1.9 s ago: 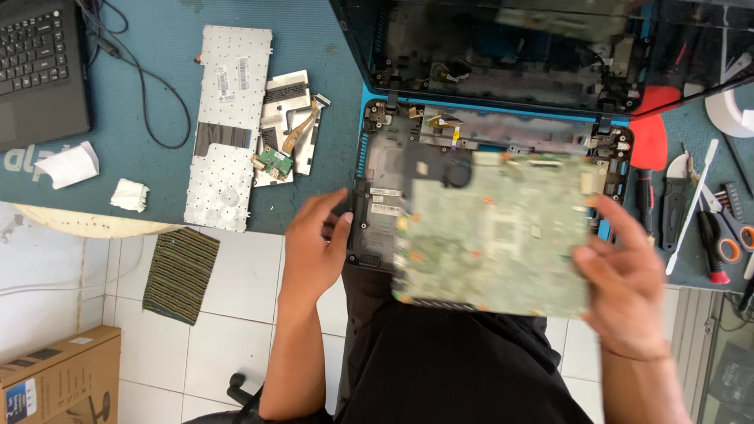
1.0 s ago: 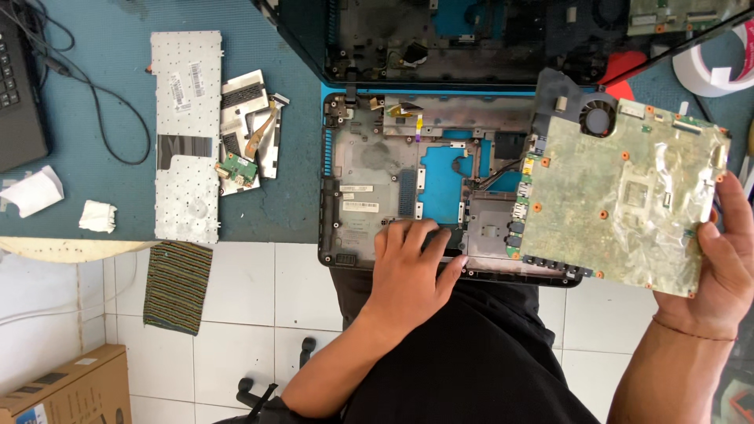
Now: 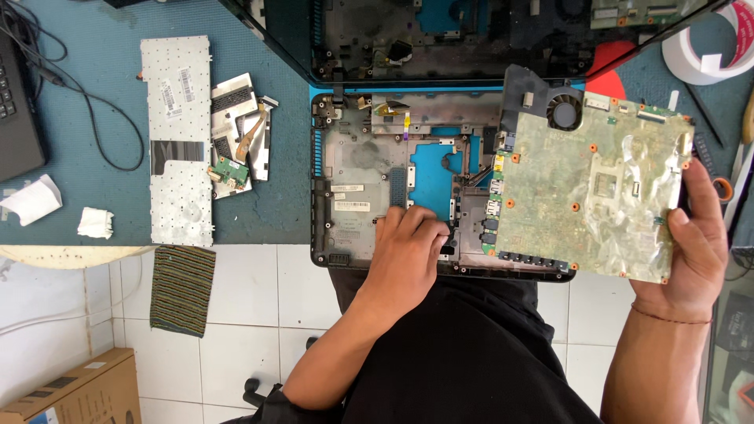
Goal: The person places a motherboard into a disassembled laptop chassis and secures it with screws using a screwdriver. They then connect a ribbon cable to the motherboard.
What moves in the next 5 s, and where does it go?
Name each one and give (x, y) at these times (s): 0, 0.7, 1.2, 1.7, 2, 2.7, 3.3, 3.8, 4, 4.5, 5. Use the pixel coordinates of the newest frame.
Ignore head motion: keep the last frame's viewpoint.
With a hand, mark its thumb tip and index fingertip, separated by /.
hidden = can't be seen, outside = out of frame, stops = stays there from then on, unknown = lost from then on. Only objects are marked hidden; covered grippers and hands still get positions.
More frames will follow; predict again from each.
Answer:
green laptop motherboard with fan: (591, 184) (579, 182) (571, 183) (570, 183) (568, 182) (547, 188) (444, 208) (407, 204) (403, 202) (396, 202) (394, 204)
left hand: (437, 237)/(443, 237) (435, 243)/(439, 243) (433, 238)/(440, 237) (425, 242)/(443, 234) (436, 242)/(447, 237) (353, 212)/(371, 195) (353, 233)/(353, 203) (377, 277)/(322, 204) (377, 278)/(319, 201) (380, 285)/(326, 198) (377, 278)/(322, 197)
right hand: (673, 216)/(690, 164) (667, 211)/(683, 161) (661, 210)/(676, 161) (660, 212)/(677, 161) (658, 211)/(676, 159) (637, 213)/(658, 159) (528, 228)/(552, 173) (492, 221)/(510, 173) (480, 217)/(502, 164) (473, 216)/(490, 169) (467, 217)/(485, 169)

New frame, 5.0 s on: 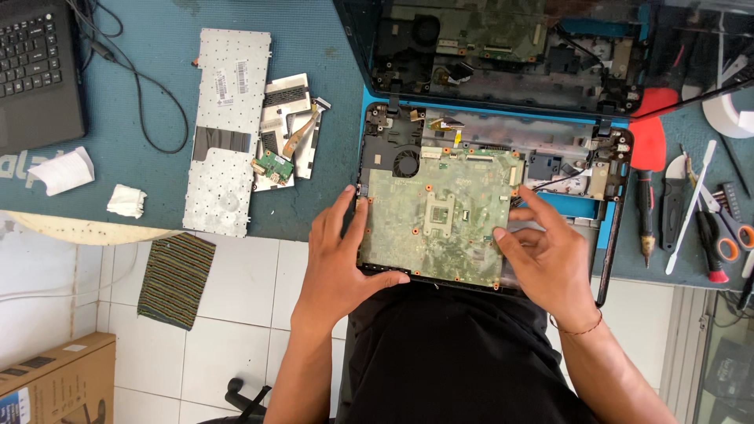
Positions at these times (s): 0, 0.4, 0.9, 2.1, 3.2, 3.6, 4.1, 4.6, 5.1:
left hand: (413, 285)/(365, 200) (408, 274)/(351, 194) (401, 236)/(366, 193) (499, 260)/(497, 194) (497, 257)/(498, 191) (423, 224)/(398, 178) (426, 277)/(414, 196) (382, 276)/(382, 202) (358, 274)/(361, 201)
right hand: (506, 235)/(527, 190) (500, 228)/(519, 191) (503, 226)/(520, 189) (505, 227)/(521, 197) (505, 235)/(510, 206) (500, 228)/(517, 186) (504, 249)/(515, 216) (500, 257)/(502, 241) (492, 255)/(505, 240)

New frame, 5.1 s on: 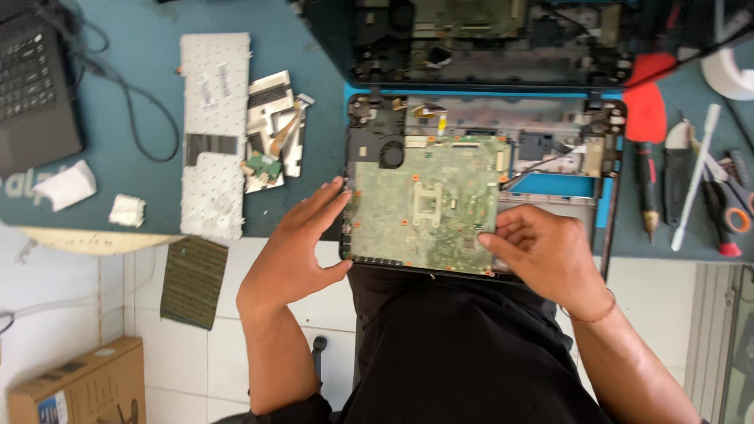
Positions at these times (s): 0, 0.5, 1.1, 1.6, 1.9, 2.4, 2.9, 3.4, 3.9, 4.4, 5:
left hand: (351, 269)/(349, 195) (348, 270)/(347, 201) (349, 261)/(349, 205) (347, 259)/(349, 207) (349, 258)/(350, 203) (377, 232)/(367, 196) (468, 242)/(451, 172) (467, 223)/(437, 150) (447, 164)/(444, 129) (423, 126)/(427, 137) (424, 113)/(416, 126)
right hand: (486, 242)/(498, 226) (493, 249)/(502, 238) (492, 242)/(502, 231) (489, 244)/(502, 205) (483, 243)/(498, 201) (479, 236)/(494, 205) (485, 236)/(497, 198) (492, 238)/(496, 217) (491, 243)/(497, 229) (493, 246)/(499, 235) (491, 249)/(499, 238)

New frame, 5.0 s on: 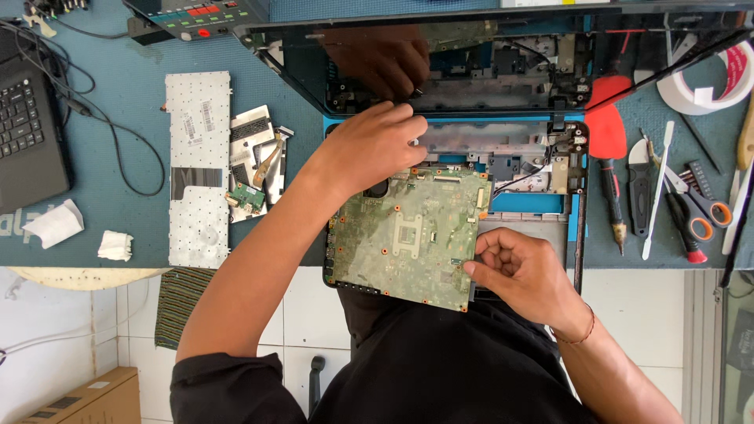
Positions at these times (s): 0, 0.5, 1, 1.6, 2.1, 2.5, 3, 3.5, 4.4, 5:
left hand: (397, 141)/(390, 154) (402, 141)/(396, 157) (408, 146)/(390, 155) (411, 151)/(398, 158) (415, 154)/(395, 164) (408, 167)/(399, 169) (465, 265)/(429, 198) (453, 278)/(429, 207) (440, 288)/(443, 290) (462, 279)/(466, 279)
right hand: (470, 267)/(477, 256) (470, 268)/(478, 256) (471, 258)/(476, 253) (474, 248)/(475, 247) (471, 238)/(475, 236) (474, 240)/(480, 233) (471, 247)/(468, 221) (477, 258)/(475, 226) (475, 270)/(471, 253) (488, 234)/(474, 194)

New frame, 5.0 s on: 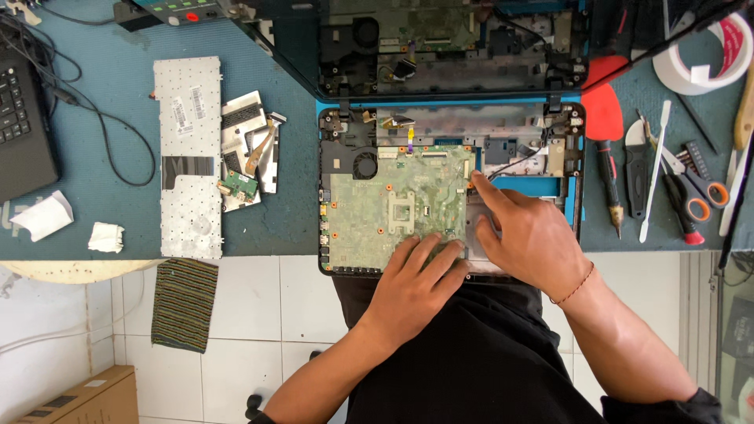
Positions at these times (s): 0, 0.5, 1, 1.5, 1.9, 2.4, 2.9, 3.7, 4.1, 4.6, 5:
black and red screwdriver with brass tip: (610, 184) (610, 184) (610, 184) (610, 184) (610, 184) (610, 184) (662, 187) (639, 165) (598, 157) stops
left hand: (460, 264)/(464, 263) (466, 291)/(470, 257) (474, 246)/(441, 198) (464, 240)/(443, 192) (464, 237)/(458, 183) (601, 297)/(606, 256) (605, 276)/(605, 249) (368, 199)/(370, 202) (331, 182)/(325, 172) (337, 124)/(306, 93) (329, 133)/(307, 101)
right hand: (486, 218)/(471, 178) (489, 203)/(469, 167) (485, 211)/(466, 167) (524, 216)/(526, 192) (597, 211)/(624, 183) (643, 205)/(655, 185) (632, 206)/(627, 194) (592, 200)/(611, 179) (596, 171)/(614, 161) (568, 116)/(592, 106) (561, 118)/(586, 107)

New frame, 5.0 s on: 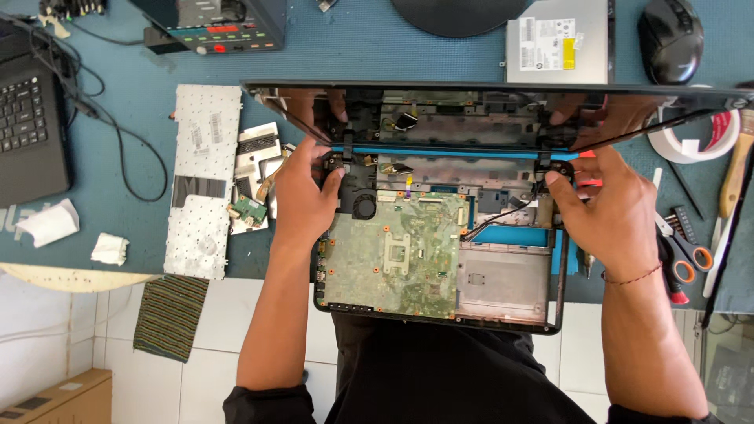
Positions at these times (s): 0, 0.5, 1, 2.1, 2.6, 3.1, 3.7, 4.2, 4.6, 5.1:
green laptop motherboard with fan: (391, 252) (366, 256) (356, 257) stops
open disassembled laptop chassis with screen: (443, 237) (413, 237) (402, 236) stops
left hand: (339, 169)/(321, 138) (306, 180)/(295, 168) (288, 193)/(255, 158) (428, 280)/(418, 242) (423, 280)/(416, 242) (325, 237)/(314, 224) (308, 224)/(284, 203) (329, 228)/(291, 199) (344, 237)/(299, 199) (342, 236)/(301, 201)
right hand: (554, 177)/(577, 169) (510, 162)/(531, 166) (515, 164)/(524, 125) (488, 208)/(491, 177) (479, 209)/(483, 174) (467, 199)/(479, 165) (481, 200)/(503, 153) (469, 214)/(497, 170) (470, 210)/(496, 175) (474, 209)/(495, 173)

